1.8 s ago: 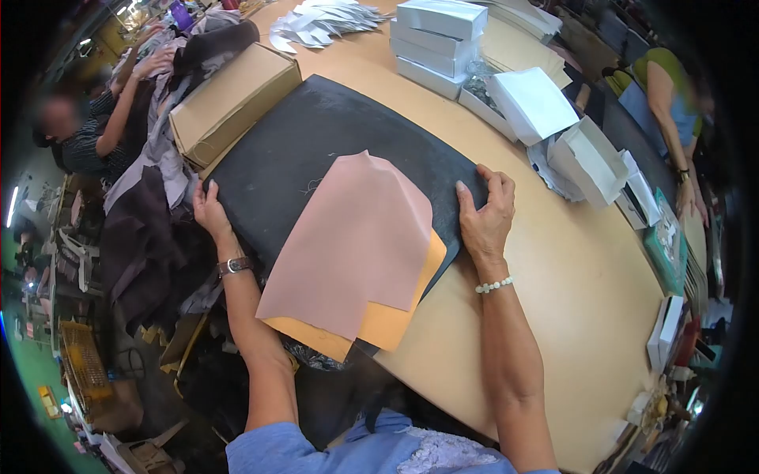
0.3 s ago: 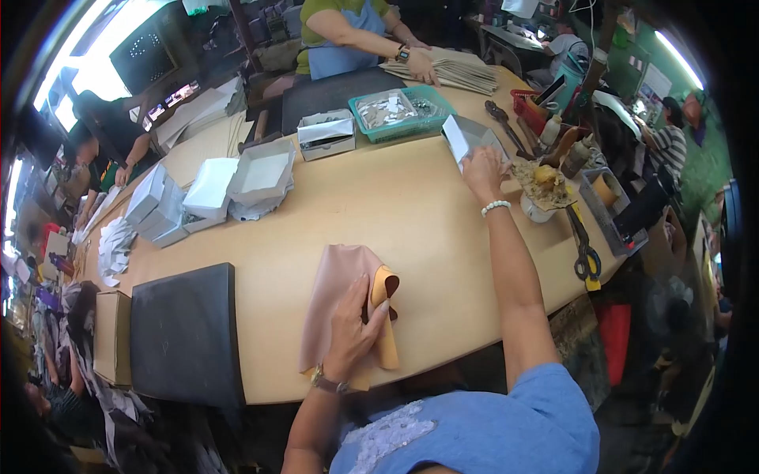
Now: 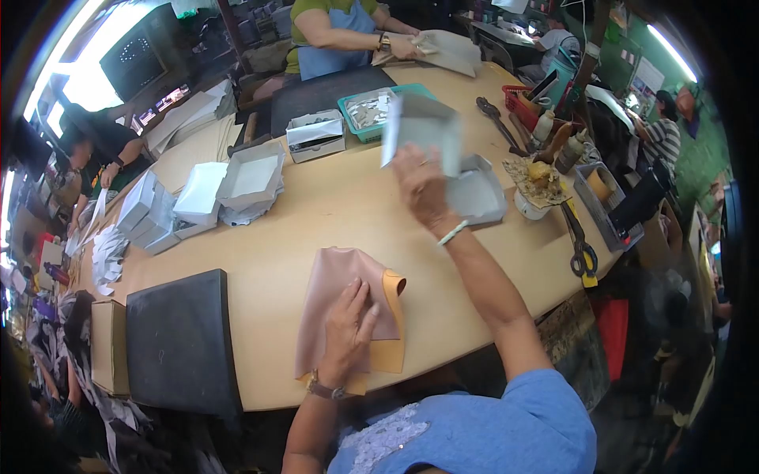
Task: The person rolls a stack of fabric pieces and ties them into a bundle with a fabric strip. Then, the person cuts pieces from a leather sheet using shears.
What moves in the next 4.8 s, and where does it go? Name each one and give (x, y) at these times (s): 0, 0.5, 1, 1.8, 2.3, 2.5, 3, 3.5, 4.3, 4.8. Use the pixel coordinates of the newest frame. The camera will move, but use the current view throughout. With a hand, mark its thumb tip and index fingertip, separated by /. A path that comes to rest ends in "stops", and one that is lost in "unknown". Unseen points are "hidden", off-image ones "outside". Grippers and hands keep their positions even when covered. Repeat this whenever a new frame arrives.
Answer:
orange and pink leather sheet: (351, 310) (356, 311) (353, 309) (346, 308) (369, 295) (366, 273) (394, 306) (397, 297) (390, 298) (410, 297)
white cardboard box tray: (421, 134) (367, 182) (365, 182) (370, 165) stops
white cardboard box tray with flap: (477, 192) (462, 192) (484, 159) stops
left hand: (382, 312)/(363, 286) (388, 319)/(370, 288) (394, 324)/(373, 287) (392, 309)/(377, 274) (246, 233)/(251, 221) (239, 260)/(253, 250) (300, 262)/(311, 248) (291, 265)/(280, 234) (305, 310)/(304, 293) (351, 348)/(344, 325)
right hand: (399, 170)/(397, 162) (443, 217)/(445, 206) (387, 199)/(381, 177) (400, 289)/(402, 263) (485, 235)/(493, 230) (509, 231)/(513, 231) (471, 250)/(465, 237) (471, 213)/(472, 174) (458, 274)/(473, 245) (472, 291)/(489, 264)

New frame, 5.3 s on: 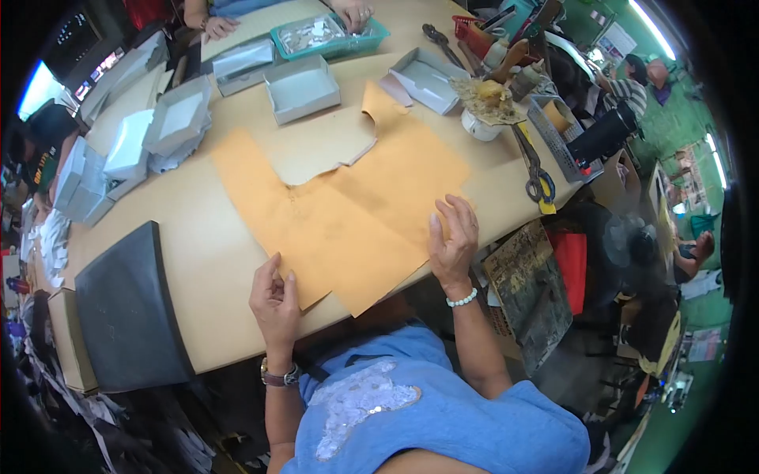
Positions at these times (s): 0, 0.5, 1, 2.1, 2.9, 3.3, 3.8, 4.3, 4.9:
left hand: (289, 276)/(278, 258) (288, 276)/(280, 257) (284, 281)/(280, 260) (283, 274)/(280, 256) (264, 314)/(256, 301) (285, 364)/(276, 356) (294, 366)/(290, 357) (278, 349)/(276, 344) (293, 353)/(290, 348)
right hand: (434, 216)/(442, 204) (444, 222)/(442, 217) (446, 222)/(443, 219) (448, 221)/(447, 220) (446, 220)/(443, 218) (450, 264)/(477, 242) (427, 294)/(425, 295) (405, 280)/(410, 279) (419, 309)/(417, 301)

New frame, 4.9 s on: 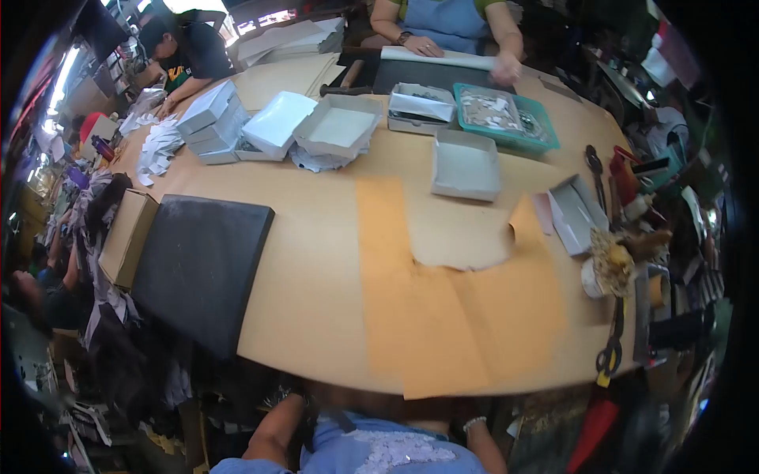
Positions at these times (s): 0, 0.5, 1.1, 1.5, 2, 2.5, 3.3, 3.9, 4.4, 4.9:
large black shears: (613, 342) (613, 342) (613, 342) (613, 342) (613, 342) (613, 342) (613, 342) (613, 342) (613, 334) (598, 370)
left hand: (324, 376)/(324, 370) (370, 417)/(369, 406) (402, 254)/(398, 238) (393, 254)/(398, 236) (400, 254)/(399, 236) (395, 255)/(397, 236) (411, 258)/(409, 254) (432, 296)/(422, 249) (411, 286)/(395, 245) (361, 371)/(341, 350)
right hand: (451, 401)/(453, 393) (418, 415)/(426, 409) (404, 247)/(407, 236) (401, 255)/(404, 249) (420, 240)/(435, 208) (400, 257)/(402, 240) (472, 243)/(403, 222) (586, 329)/(608, 322) (600, 360)/(609, 356) (581, 385)/(579, 390)

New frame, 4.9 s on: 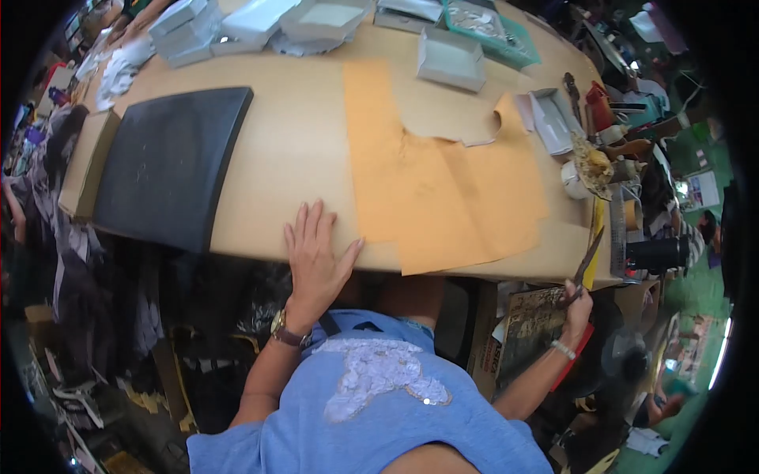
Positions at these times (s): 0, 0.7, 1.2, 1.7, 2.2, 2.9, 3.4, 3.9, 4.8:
large black shears: (582, 270) (407, 319) (397, 295) (391, 289) (389, 288) (389, 288) (389, 287) (388, 288) (387, 278)
left hand: (356, 243)/(333, 220) (368, 216)/(365, 213) (366, 226)/(363, 205) (367, 227)/(365, 205) (368, 228)/(364, 206) (365, 227)/(363, 205) (365, 228)/(363, 206) (365, 228)/(363, 205) (368, 209)/(365, 184)
right hand: (570, 281)/(567, 288) (415, 371)/(418, 370) (392, 344)/(400, 347) (377, 344)/(392, 339) (373, 345)/(389, 338) (374, 345)/(389, 338) (373, 345)/(388, 338) (371, 343)/(388, 340) (370, 333)/(388, 332)

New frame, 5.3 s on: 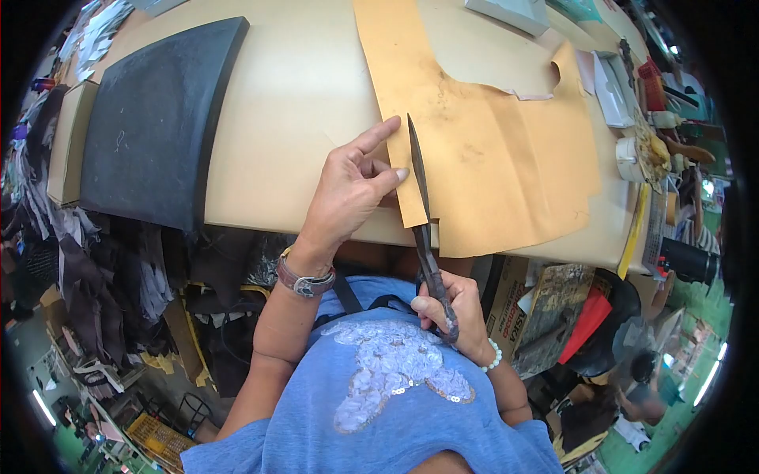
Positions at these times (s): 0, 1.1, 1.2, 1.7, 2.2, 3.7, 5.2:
orange and pink leather sheet: (489, 164) (490, 155) (489, 154) (486, 155) (485, 154) (482, 140) (489, 139)
large black shears: (425, 241) (421, 205) (420, 202) (416, 205) (415, 187) (414, 167) (408, 135)
left hand: (404, 174)/(390, 129) (398, 141)/(386, 101) (398, 141)/(384, 96) (391, 147)/(378, 104) (391, 114)/(376, 76) (378, 95)/(361, 56) (379, 73)/(363, 39)
right hand: (406, 302)/(423, 305) (404, 279)/(423, 287) (404, 272)/(423, 282) (398, 274)/(420, 286) (402, 256)/(425, 273) (410, 242)/(429, 250) (403, 210)/(429, 225)

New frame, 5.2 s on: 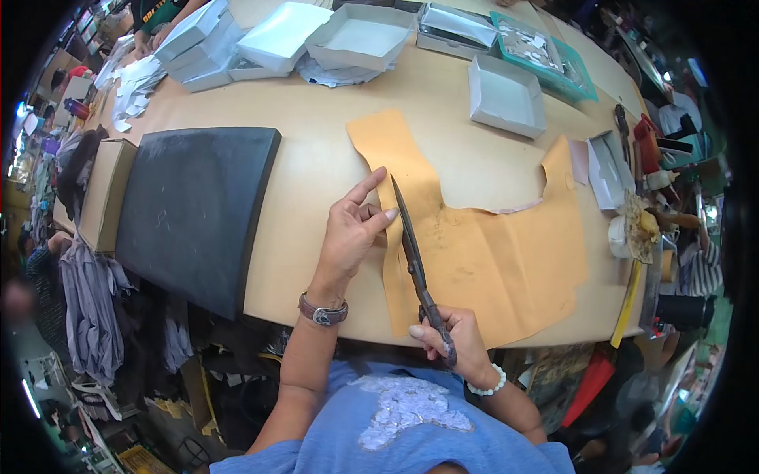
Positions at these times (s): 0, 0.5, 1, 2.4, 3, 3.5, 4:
large black shears: (415, 268) (414, 265) (413, 264) (403, 242) (400, 222) (399, 227) (393, 210)
left hand: (394, 213)/(381, 173) (393, 213)/(379, 174) (379, 174)/(368, 144) (367, 160)/(356, 127) (375, 164)/(360, 127) (365, 143)/(353, 121) (367, 150)/(355, 120)
right hand: (408, 330)/(428, 338) (406, 325)/(429, 337) (403, 327)/(428, 337) (395, 304)/(421, 315) (393, 280)/(415, 294) (392, 286)/(417, 299) (387, 268)/(408, 281)

